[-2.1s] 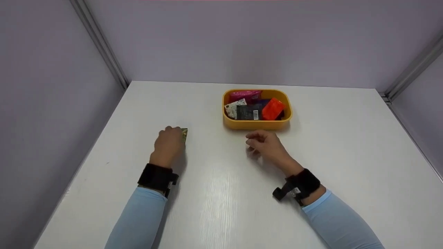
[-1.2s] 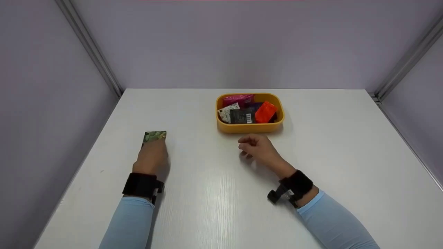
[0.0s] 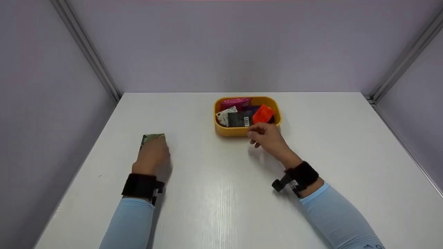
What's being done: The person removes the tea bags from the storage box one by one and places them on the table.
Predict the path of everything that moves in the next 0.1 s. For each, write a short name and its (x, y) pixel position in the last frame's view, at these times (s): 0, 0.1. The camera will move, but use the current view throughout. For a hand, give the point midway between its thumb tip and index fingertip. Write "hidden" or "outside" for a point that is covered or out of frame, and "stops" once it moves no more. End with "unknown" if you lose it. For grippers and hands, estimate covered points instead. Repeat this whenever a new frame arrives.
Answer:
left hand: (163, 150) (171, 140)

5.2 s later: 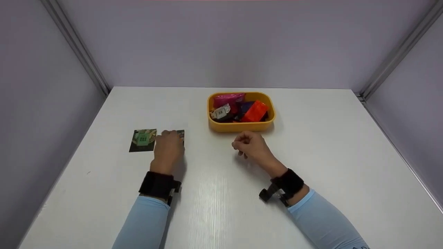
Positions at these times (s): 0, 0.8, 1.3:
black tea bag with orange label: (177, 136) (168, 137) (163, 138)
left hand: (174, 142) (178, 153) (187, 140)
right hand: (232, 144) (233, 144) (239, 135)

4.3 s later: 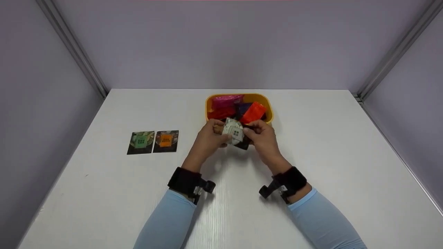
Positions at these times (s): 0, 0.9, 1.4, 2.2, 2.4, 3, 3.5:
white and black tea bag: (236, 133) (218, 144) (194, 143) (192, 141) (191, 140) (190, 139) (183, 140)
left hand: (227, 131) (209, 139) (179, 134) (201, 149) (199, 148) (198, 147) (209, 127)
right hand: (243, 129) (228, 145) (228, 146) (229, 143) (229, 144) (230, 143) (247, 125)

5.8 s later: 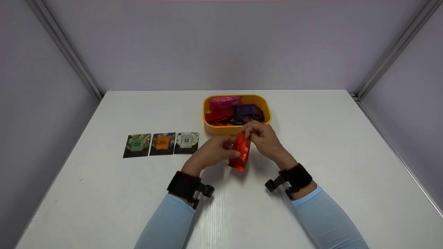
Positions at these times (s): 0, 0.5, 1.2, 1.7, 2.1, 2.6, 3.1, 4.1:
red-orange foil tea packet: (239, 151) (223, 145) (204, 146) (210, 151) (211, 146) (212, 144) (209, 144) (213, 151)
left hand: (239, 148) (220, 143) (202, 146) (205, 150) (206, 149) (211, 150) (213, 157) (214, 134)
right hand: (246, 135) (230, 137) (224, 148) (224, 148) (225, 148) (224, 148) (225, 148) (236, 120)

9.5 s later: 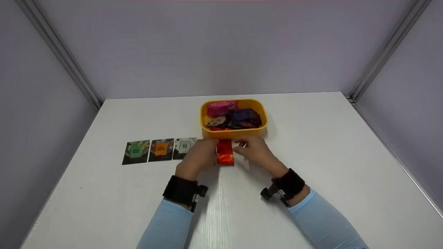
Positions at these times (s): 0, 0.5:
left hand: (217, 151) (229, 118)
right hand: (232, 146) (248, 111)

